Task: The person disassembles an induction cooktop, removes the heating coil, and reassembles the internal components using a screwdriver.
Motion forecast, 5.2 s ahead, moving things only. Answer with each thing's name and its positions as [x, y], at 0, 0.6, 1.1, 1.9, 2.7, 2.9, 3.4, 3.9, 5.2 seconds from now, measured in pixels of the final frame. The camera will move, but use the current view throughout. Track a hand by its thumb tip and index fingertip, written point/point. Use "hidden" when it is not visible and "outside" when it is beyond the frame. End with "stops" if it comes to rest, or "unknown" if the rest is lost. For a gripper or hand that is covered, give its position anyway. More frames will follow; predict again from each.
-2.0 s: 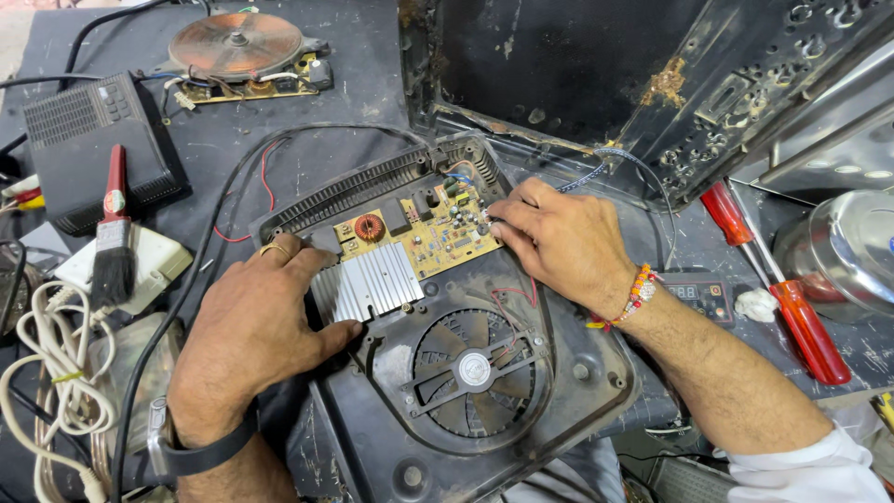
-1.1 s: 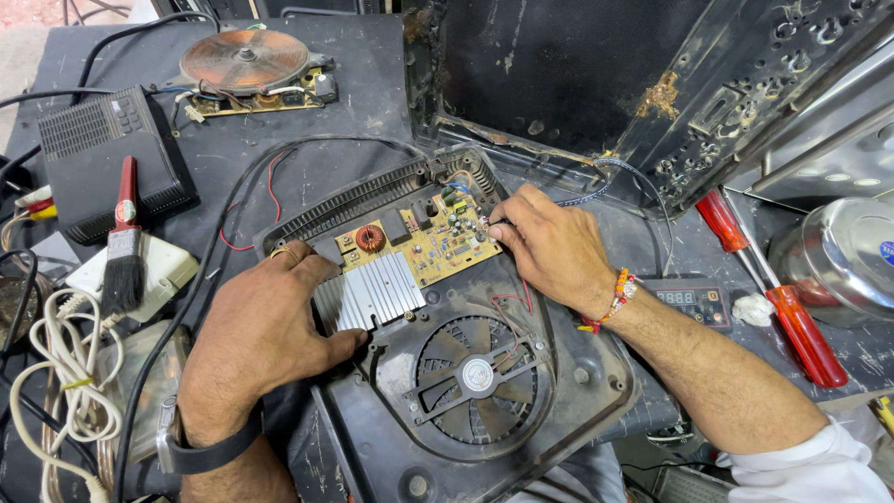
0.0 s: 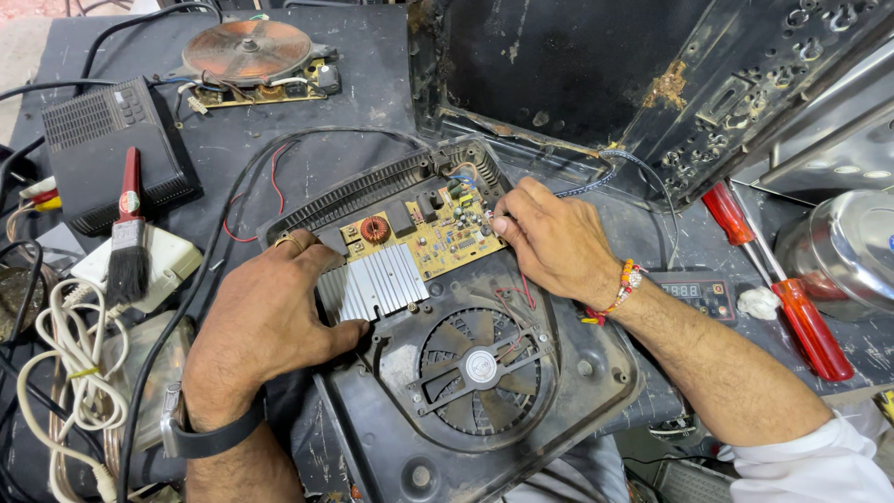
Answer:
yellow circuit board with heatsink: [413, 253] [415, 252] [414, 255] [414, 252] [412, 253] [406, 253] [408, 263] [432, 260] [438, 252]
left hand: [354, 328]/[339, 250] [359, 327]/[336, 253] [359, 335]/[335, 261] [352, 330]/[337, 259] [353, 338]/[328, 266] [351, 329]/[327, 260] [337, 341]/[322, 265] [354, 323]/[349, 257] [368, 316]/[344, 257]
right hand: [496, 224]/[504, 219] [499, 226]/[504, 221] [496, 226]/[502, 220] [494, 227]/[498, 221] [489, 237]/[495, 222] [488, 239]/[500, 226] [495, 242]/[515, 242] [505, 212]/[548, 240] [526, 249]/[533, 224]

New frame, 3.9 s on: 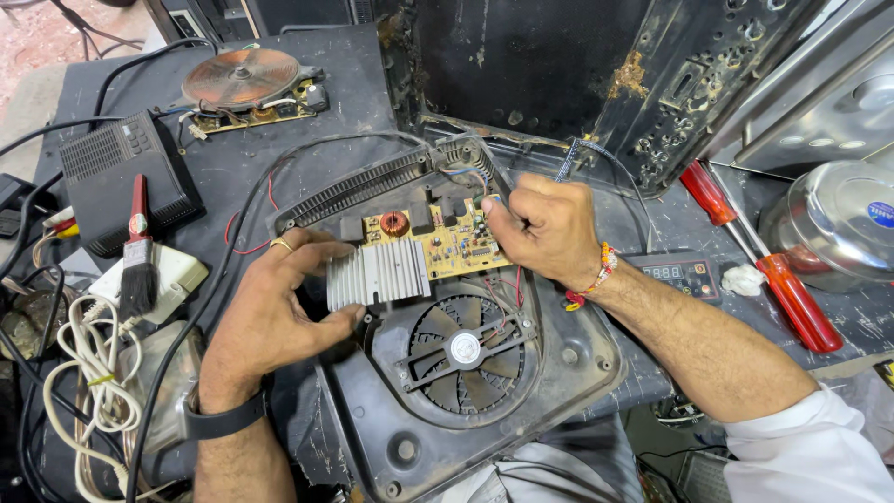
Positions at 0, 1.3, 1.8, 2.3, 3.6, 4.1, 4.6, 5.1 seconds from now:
yellow circuit board with heatsink: [422, 251] [428, 244] [431, 246] [433, 247] [404, 246] [396, 241] [398, 248] [404, 246]
left hand: [351, 314]/[343, 253] [365, 308]/[339, 254] [363, 314]/[332, 274] [367, 319]/[339, 268] [339, 320]/[304, 280] [334, 316]/[302, 273] [342, 322]/[315, 274] [349, 322]/[318, 267]
right hand: [488, 203]/[532, 227] [511, 236]/[517, 213] [512, 231]/[521, 212] [509, 231]/[518, 214] [485, 234]/[493, 221] [475, 234]/[481, 216] [477, 228]/[479, 216] [483, 208]/[489, 194]

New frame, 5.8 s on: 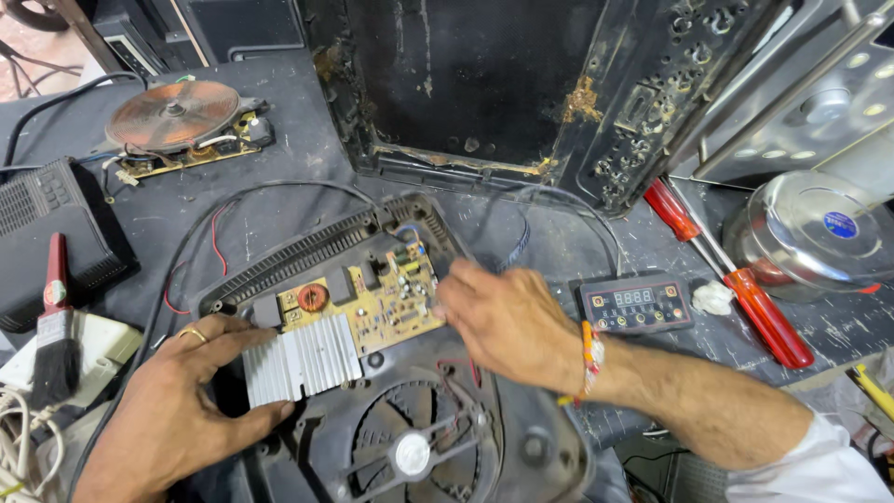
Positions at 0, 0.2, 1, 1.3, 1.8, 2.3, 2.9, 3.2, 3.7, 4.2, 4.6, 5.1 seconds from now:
yellow circuit board with heatsink: [348, 319] [359, 374] [350, 370] [350, 368] [352, 366] [355, 367] [352, 370] [357, 365] [368, 367] [368, 375] [369, 377] [382, 371]
black cooktop base with fan: [387, 395] [360, 435] [362, 443] [362, 443] [362, 443] [362, 443] [362, 443] [359, 447] [337, 460] [352, 463] stops
left hand: [281, 410]/[264, 338] [271, 452]/[273, 369] [265, 446]/[274, 364] [267, 441]/[277, 360] [269, 441]/[277, 359] [272, 442]/[282, 361] [271, 440]/[281, 355] [270, 434]/[281, 351] [274, 402]/[299, 331] [300, 411]/[260, 343] [327, 455]/[274, 354] [333, 432]/[278, 341]
right hand: [449, 318]/[453, 308] [467, 415]/[464, 397] [467, 327]/[459, 318] [463, 328]/[460, 319] [463, 327]/[463, 322] [468, 339]/[462, 336] [456, 321]/[446, 299] [461, 285]/[458, 264] [482, 346]/[488, 301] [491, 386]/[497, 371] [490, 383]/[493, 365] [502, 375]/[503, 366]

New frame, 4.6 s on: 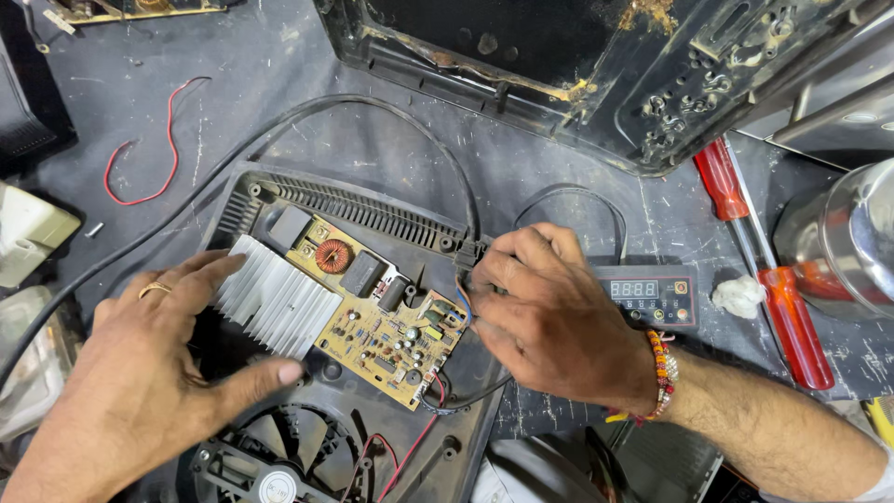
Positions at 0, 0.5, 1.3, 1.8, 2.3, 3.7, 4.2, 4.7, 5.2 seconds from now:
left hand: [289, 376]/[233, 261] [298, 353]/[238, 246] [283, 357]/[210, 252] [284, 358]/[227, 253] [293, 347]/[219, 236] [296, 344]/[214, 227] [297, 353]/[216, 237] [290, 341]/[227, 256] [289, 340]/[219, 263]
right hand: [477, 330]/[483, 311] [492, 323]/[495, 314] [481, 320]/[489, 318] [484, 329]/[490, 329] [486, 323]/[492, 320] [476, 328]/[471, 307] [481, 330]/[470, 309] [479, 338]/[471, 315] [475, 337]/[453, 307]

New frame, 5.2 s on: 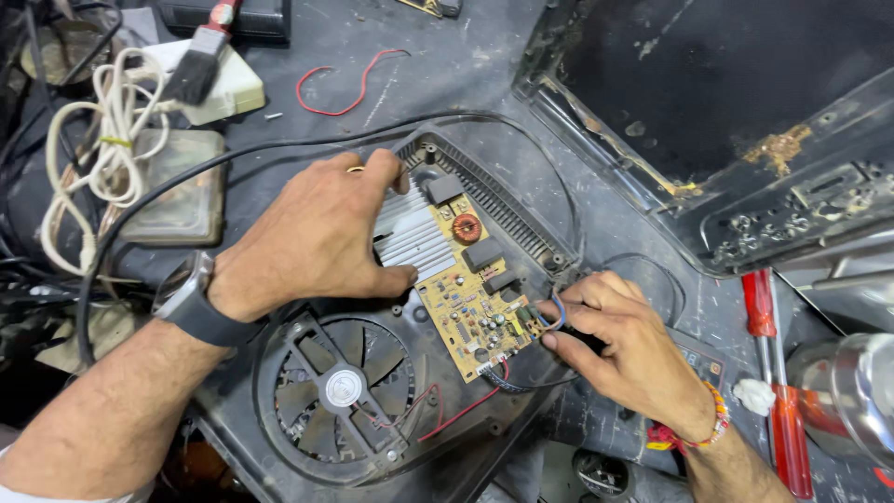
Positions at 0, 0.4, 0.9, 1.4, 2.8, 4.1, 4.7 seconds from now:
left hand: [403, 273]/[385, 183] [402, 279]/[386, 173] [390, 254]/[389, 165] [398, 278]/[392, 177] [405, 287]/[389, 171] [402, 273]/[402, 157] [407, 267]/[406, 180]

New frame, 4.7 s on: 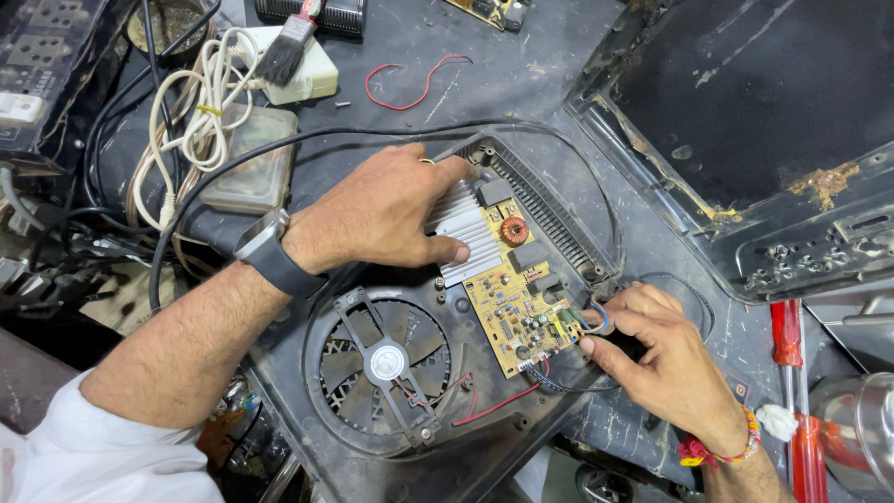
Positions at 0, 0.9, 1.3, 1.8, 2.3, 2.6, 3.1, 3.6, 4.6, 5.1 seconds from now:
yellow circuit board with heatsink: [503, 264] [507, 261] [507, 265] [507, 266] [503, 264] [507, 269] [503, 265] [517, 266] [497, 234] [490, 230]
digital display panel with ribbon cable: [725, 393] [725, 393] [725, 393] [725, 393] [725, 393] [725, 393] [725, 393] [725, 393] [752, 393] [757, 421]
left hand: [461, 257]/[470, 175] [463, 279]/[463, 182] [469, 276]/[459, 189] [470, 280]/[458, 192] [454, 210]/[459, 198] [447, 212]/[461, 199] [445, 209]/[453, 196] [451, 288]/[453, 190] [454, 260]/[432, 170] [450, 273]/[414, 189]
right hand: [584, 348]/[587, 319] [591, 340]/[595, 330] [590, 344]/[606, 342] [588, 347]/[605, 346] [590, 348]/[595, 337] [594, 351]/[598, 339] [590, 348]/[594, 336] [623, 338]/[628, 322] [719, 406]/[759, 356] [768, 320]/[809, 325]

